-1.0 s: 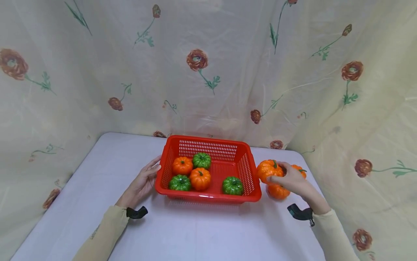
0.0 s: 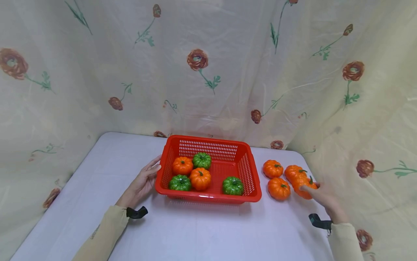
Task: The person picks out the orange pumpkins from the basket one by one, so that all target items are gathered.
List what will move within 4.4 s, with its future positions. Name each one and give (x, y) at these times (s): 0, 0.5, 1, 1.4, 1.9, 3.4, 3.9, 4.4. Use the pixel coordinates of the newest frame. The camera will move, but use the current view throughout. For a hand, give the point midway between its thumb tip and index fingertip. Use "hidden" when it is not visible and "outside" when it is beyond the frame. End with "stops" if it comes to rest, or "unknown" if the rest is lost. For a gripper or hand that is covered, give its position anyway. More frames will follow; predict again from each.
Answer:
right hand: (303, 183) (304, 186) (305, 187) (306, 182) (301, 170) (231, 155) (216, 164) (210, 170)

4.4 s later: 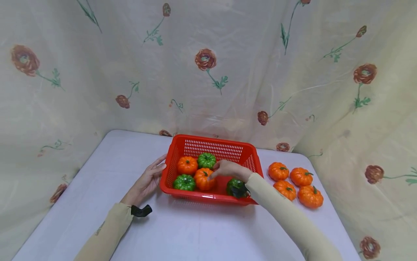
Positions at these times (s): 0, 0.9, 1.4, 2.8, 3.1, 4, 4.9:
orange pumpkin: (205, 179) (205, 179) (205, 180) (209, 182) (212, 178) (232, 171) (270, 185)
right hand: (215, 171) (212, 178) (212, 178) (215, 176) (218, 172) (239, 166) (275, 180)

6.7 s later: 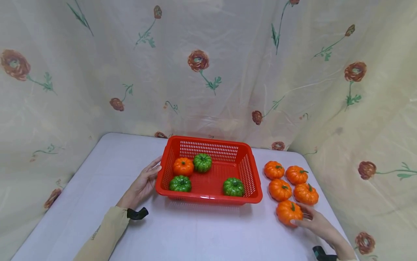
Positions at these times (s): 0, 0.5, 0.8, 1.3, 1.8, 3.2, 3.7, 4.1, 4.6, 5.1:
orange pumpkin: (183, 167) (183, 167) (183, 167) (183, 167) (183, 167) (183, 167) (182, 167) (182, 167) (187, 165) (208, 163)
right hand: (292, 205) (298, 197) (294, 185) (275, 168) (244, 157) (192, 159) (189, 162) (189, 163) (195, 161) (212, 160)

